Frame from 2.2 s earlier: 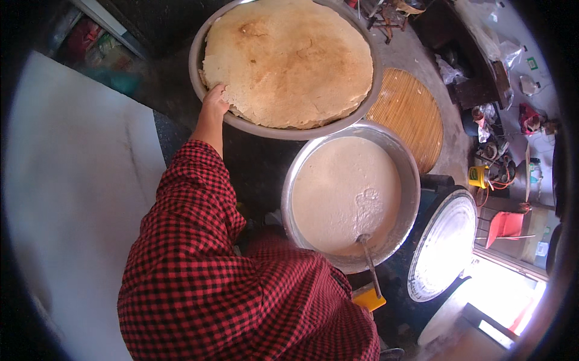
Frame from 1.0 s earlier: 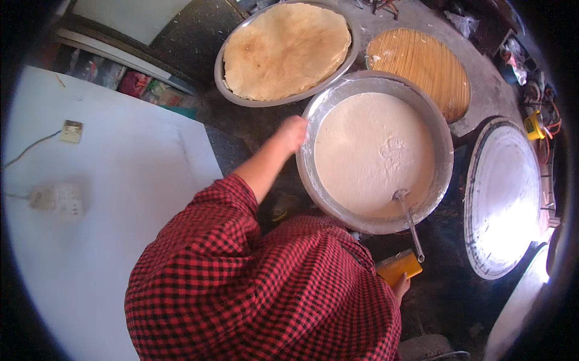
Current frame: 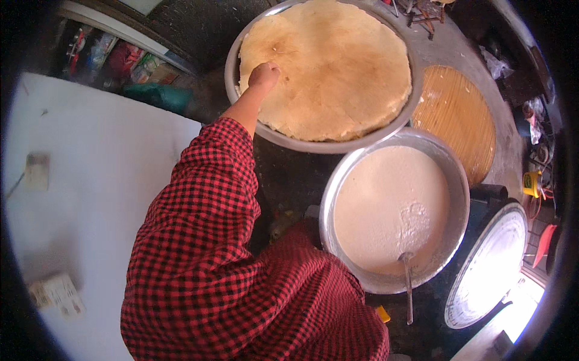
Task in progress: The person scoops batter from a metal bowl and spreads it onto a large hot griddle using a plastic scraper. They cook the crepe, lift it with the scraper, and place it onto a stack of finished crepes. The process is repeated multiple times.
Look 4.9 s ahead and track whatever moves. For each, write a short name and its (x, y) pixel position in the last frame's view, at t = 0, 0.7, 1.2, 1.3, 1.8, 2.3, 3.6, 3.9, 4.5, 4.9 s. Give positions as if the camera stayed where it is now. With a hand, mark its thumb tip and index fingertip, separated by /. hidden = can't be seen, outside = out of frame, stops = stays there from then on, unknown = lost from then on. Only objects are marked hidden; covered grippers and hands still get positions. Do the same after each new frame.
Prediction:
yellow plastic scraper: (383, 314) (381, 312) (373, 312) (371, 312) (376, 294) (374, 305) (371, 278) stops
metal ladle: (408, 285) (408, 285) (408, 285) (408, 285) (408, 285) (408, 285) (408, 285) (386, 268) (384, 240) (378, 260)
left hand: (276, 70)/(276, 70) (275, 53)/(275, 51) (272, 54)/(272, 54) (285, 69)/(284, 71) (320, 243)/(320, 240) (375, 300)/(374, 300) (383, 291)/(379, 294) (390, 269)/(384, 276) (381, 243)/(381, 242) (371, 262)/(370, 263)
right hand: (381, 307)/(380, 306) (378, 315)/(375, 316) (370, 318)/(370, 320) (368, 317)/(369, 319) (373, 297)/(375, 296) (370, 308)/(371, 307) (410, 307)/(407, 299) (383, 315)/(378, 305) outside outside

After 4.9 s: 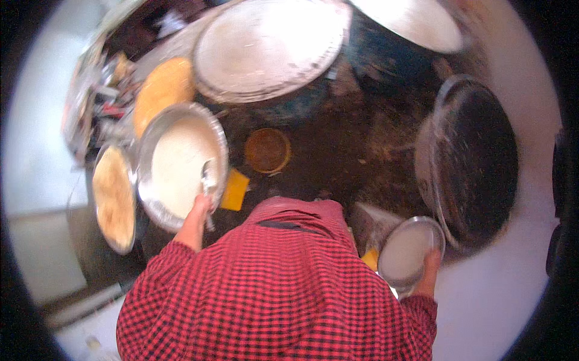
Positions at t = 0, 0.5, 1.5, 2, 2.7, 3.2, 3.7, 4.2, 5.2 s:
metal ladle: (207, 190) (198, 172) (194, 180) (209, 169) (177, 177) (202, 106) (232, 84) (188, 172) (209, 197)
white slotted plastic scraper: (437, 240) (457, 246) (433, 197) (407, 157) (248, 135) (305, 106) (329, 83) (254, 85) (240, 84)
left hand: (210, 195)/(211, 197) (204, 180)/(204, 176) (196, 182)/(195, 176) (206, 174)/(209, 176) (174, 184)/(178, 184) (197, 117)/(200, 118) (243, 104)/(232, 93) (189, 185)/(195, 185) (221, 215)/(213, 206)
right hand: (430, 251)/(433, 249) (450, 244)/(454, 243) (390, 175)/(395, 165) (398, 178)/(406, 161) (268, 128)/(266, 131) (321, 109)/(317, 109) (342, 92)/(343, 89) (264, 87)/(266, 85) (251, 84)/(252, 82)

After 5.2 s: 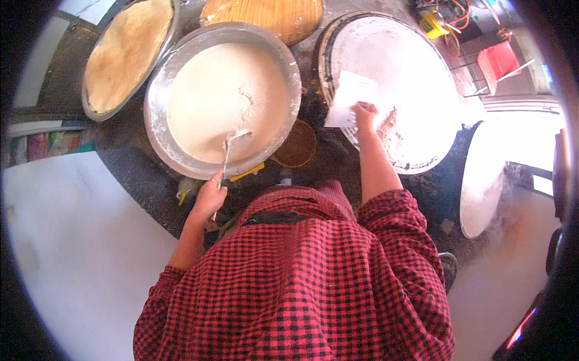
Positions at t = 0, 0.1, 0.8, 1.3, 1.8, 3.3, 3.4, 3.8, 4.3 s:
metal ladle: (226, 161) (236, 152) (243, 127) (245, 122) (242, 125) (238, 134) (242, 133) (236, 131) (230, 132)
white slotted plastic scraper: (351, 100) (379, 125) (393, 155) (391, 171) (414, 172) (447, 127) (445, 106) (448, 96) (452, 99)
left hand: (224, 189)/(221, 170) (230, 186)/(229, 167) (231, 129)/(234, 129) (237, 122)/(236, 122) (237, 124)/(235, 124) (231, 138)/(228, 136) (235, 137)/(232, 135) (228, 135)/(226, 133) (221, 137)/(218, 136)
right hand: (355, 107)/(357, 105) (389, 125)/(391, 123) (404, 152)/(405, 151) (402, 170)/(402, 169) (422, 167)/(422, 166) (459, 127)/(461, 126) (458, 108)/(459, 107) (459, 105)/(458, 103) (455, 98)/(454, 102)

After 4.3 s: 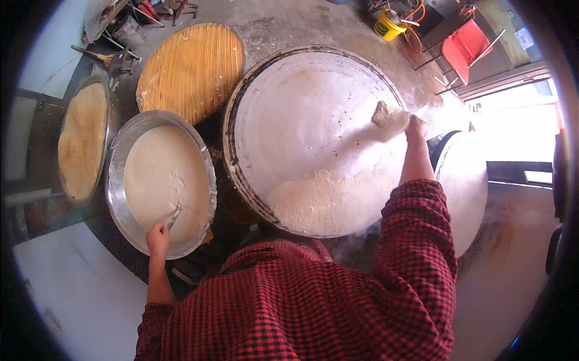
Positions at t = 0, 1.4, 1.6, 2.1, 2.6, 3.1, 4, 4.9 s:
white slotted plastic scraper: (407, 120) (371, 77) (412, 105) (369, 69) (317, 81) (301, 82) (297, 86) (265, 77)
right hand: (410, 118)/(410, 123) (376, 87)/(380, 88) (413, 108)/(414, 109) (375, 76)/(378, 79) (323, 78)/(323, 78) (311, 79)/(313, 81) (306, 80)/(312, 83) (279, 80)/(282, 79)

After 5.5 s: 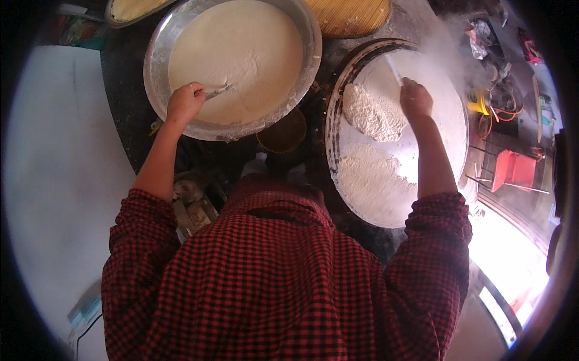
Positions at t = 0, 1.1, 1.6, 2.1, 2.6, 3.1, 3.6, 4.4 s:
metal ladle: (214, 92) (216, 91) (214, 92) (211, 94) (214, 93) (214, 92) (215, 90) (224, 86)
white slotted plastic scraper: (394, 70) (430, 146) (364, 89) (434, 161) (420, 108) hidden hidden hidden
left hand: (203, 92)/(203, 89) (202, 88)/(204, 87) (201, 89)/(202, 86) (195, 91)/(195, 88) (199, 89)/(199, 88) (200, 87)/(199, 87) (203, 84)/(202, 82) (214, 76)/(214, 77)
right hand: (407, 85)/(402, 84) (438, 140)/(438, 141) (380, 94)/(378, 94) (445, 158)/(441, 155) (431, 122)/(430, 118) (445, 182)/(441, 179) (445, 175)/(443, 172) (420, 186)/(421, 181)

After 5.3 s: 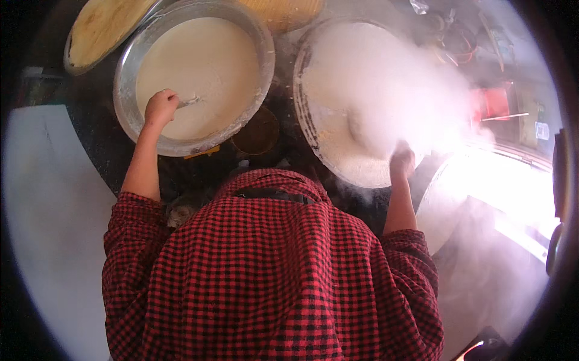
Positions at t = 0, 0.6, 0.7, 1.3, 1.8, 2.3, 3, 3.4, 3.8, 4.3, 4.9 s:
metal ladle: (185, 103) (186, 103) (185, 103) (190, 105) (198, 98) (193, 104) (193, 98) (193, 96) (192, 96) (191, 97) (188, 98)
white slotted plastic scraper: hidden (366, 114) (376, 119) (309, 67) (286, 80) (263, 94) (357, 136) (343, 168) (352, 157) (334, 154) (312, 67)
left hand: (174, 97)/(175, 98) (175, 96)/(177, 99) (173, 98)/(176, 100) (180, 105)/(180, 106) (188, 96)/(187, 98) (185, 103)/(185, 103) (185, 93)/(187, 93) (186, 91)/(185, 89) (183, 91)/(185, 92) (181, 90)/(183, 92) (178, 97)/(179, 96)
right hand: (400, 147)/(397, 145) (372, 128)/(370, 127) (374, 131)/(374, 134) (332, 81)/(325, 76) (374, 147)/(373, 139) (274, 103)/(274, 98) (352, 155)/(356, 150) (351, 170)/(352, 165) (350, 174)/(355, 168) (345, 161)/(344, 160) (327, 89)/(324, 78)

